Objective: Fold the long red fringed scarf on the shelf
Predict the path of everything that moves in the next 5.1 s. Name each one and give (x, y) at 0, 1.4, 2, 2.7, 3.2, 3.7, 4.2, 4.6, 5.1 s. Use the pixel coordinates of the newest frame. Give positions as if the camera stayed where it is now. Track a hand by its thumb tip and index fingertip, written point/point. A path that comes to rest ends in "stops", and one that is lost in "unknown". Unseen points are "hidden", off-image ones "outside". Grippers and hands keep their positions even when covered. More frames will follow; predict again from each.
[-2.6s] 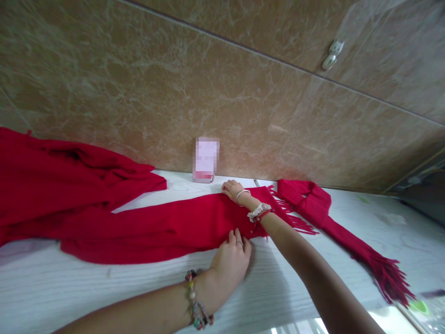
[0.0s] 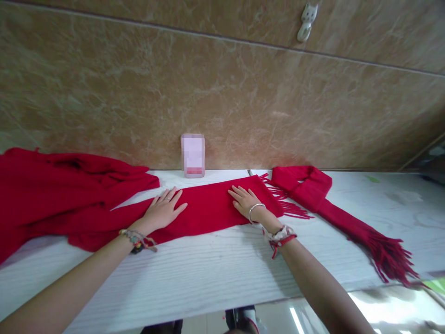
long red fringed scarf: (149, 221) (143, 212) stops
left hand: (184, 204)/(180, 191) (184, 226)/(192, 210) (184, 214)/(188, 214) (183, 215)/(188, 212) (186, 216)/(184, 217) (185, 215)/(186, 220) (189, 218)/(192, 214) (189, 222)/(191, 224) (193, 233)/(199, 220)
right hand: (233, 202)/(227, 192) (219, 211)/(212, 207) (222, 219)/(215, 207) (225, 207)/(220, 204) (206, 217)/(201, 210) (202, 217)/(203, 215) (208, 214)/(210, 215) (208, 218)/(211, 219) (211, 227)/(211, 230)

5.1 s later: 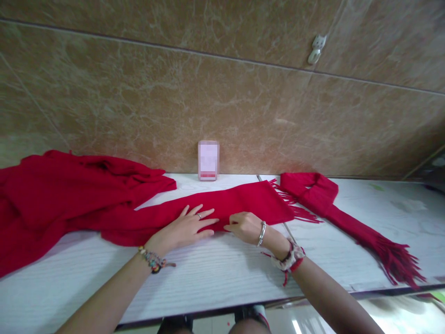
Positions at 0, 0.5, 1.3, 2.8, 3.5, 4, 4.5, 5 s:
long red fringed scarf: (165, 215) (163, 216) (164, 217) (161, 216) (165, 204) (166, 207) (165, 209) (165, 211)
left hand: (212, 233)/(216, 222) (215, 209)/(213, 196) (226, 211)/(233, 203) (209, 219)/(212, 207) (178, 224)/(183, 225) (173, 232)/(181, 238) (197, 225)/(199, 209) (205, 219)/(213, 208)
right hand: (228, 228)/(227, 231) (228, 230)/(229, 234) (230, 231)/(231, 236) (242, 210)/(238, 201) (219, 225)/(214, 224) (218, 227)/(213, 226) (221, 226)/(214, 229) (222, 227)/(215, 232)

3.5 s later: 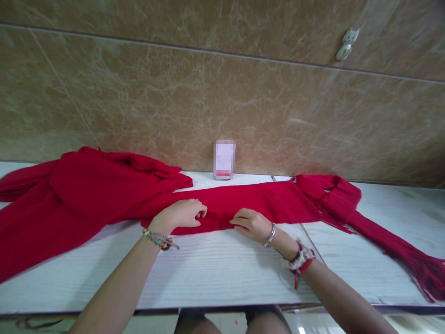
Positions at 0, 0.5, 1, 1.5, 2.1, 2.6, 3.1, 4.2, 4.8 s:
long red fringed scarf: (184, 200) (185, 203) (184, 205) (184, 207) (184, 205) (185, 205) (187, 205) (183, 204) (185, 212)
left hand: (196, 220)/(200, 221) (192, 228)/(199, 234) (213, 222)/(215, 207) (221, 217)/(229, 207) (224, 219)/(229, 215) (224, 212)/(230, 204) (230, 206)/(233, 197) unknown
right hand: (236, 224)/(230, 223) (234, 226)/(229, 225) (237, 225)/(230, 227) (239, 226)/(231, 230) (240, 228)/(235, 233) (243, 230)/(237, 235) (244, 230)/(238, 235) (238, 233)/(231, 216) (241, 231)/(232, 218)

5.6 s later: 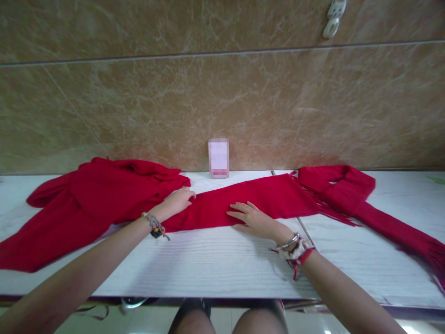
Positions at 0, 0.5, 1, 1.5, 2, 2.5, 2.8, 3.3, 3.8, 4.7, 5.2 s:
long red fringed scarf: (182, 215) (183, 208) (184, 209) (184, 211) (181, 210) (183, 210) (178, 211) (175, 209) (175, 209) (171, 206) (170, 210)
left hand: (188, 201)/(194, 201) (185, 187)/(190, 190) (191, 190)/(192, 190) (194, 195)/(200, 191) (198, 203)/(201, 192) (195, 209)/(198, 197) (190, 206)/(196, 197) (170, 211)/(176, 205) (164, 203)/(169, 196) (65, 175)/(75, 177) (143, 219)/(152, 211)

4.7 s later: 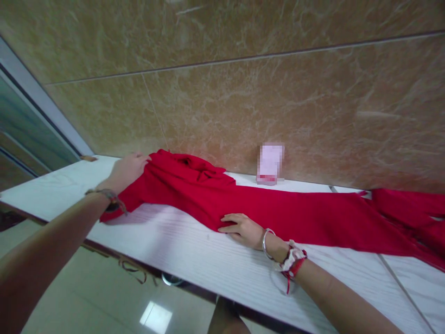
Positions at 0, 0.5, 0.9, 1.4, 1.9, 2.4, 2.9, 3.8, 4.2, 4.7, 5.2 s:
left hand: (147, 162)/(151, 164) (197, 211)/(203, 205) (194, 209)/(210, 207) (197, 199)/(202, 203) (207, 218)/(214, 217) (203, 202)/(209, 201) (147, 177)/(152, 169) (199, 228)/(206, 230) (206, 228)/(219, 229) (209, 227)/(215, 227) (211, 226)/(214, 228)
right hand: (227, 233)/(217, 233) (227, 231)/(218, 230) (230, 224)/(222, 222) (232, 224)/(222, 226) (231, 227)/(223, 227) (240, 217)/(231, 221) (238, 221)/(230, 225) (229, 239)/(222, 233) (240, 207)/(236, 207) (223, 195)/(225, 192) (225, 188)/(225, 189)

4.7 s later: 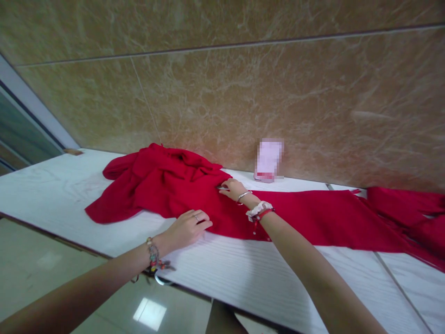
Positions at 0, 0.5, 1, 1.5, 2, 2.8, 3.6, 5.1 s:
long red fringed scarf: (212, 207) (211, 203) (210, 206) (212, 206) (222, 198) (217, 201) (213, 210) (214, 208)
left hand: (205, 226)/(211, 225) (207, 225)/(210, 226) (204, 226)/(211, 228) (208, 225)/(215, 220) (241, 224)/(244, 223) (240, 230)/(242, 232) (238, 244)/(249, 238) (235, 250)/(228, 223)
right hand: (220, 192)/(221, 189) (222, 184)/(222, 186) (211, 189)/(212, 187) (234, 208)/(231, 203) (264, 227)/(255, 224) (265, 231)/(261, 229) (239, 193)/(239, 194) (225, 203)/(217, 196)

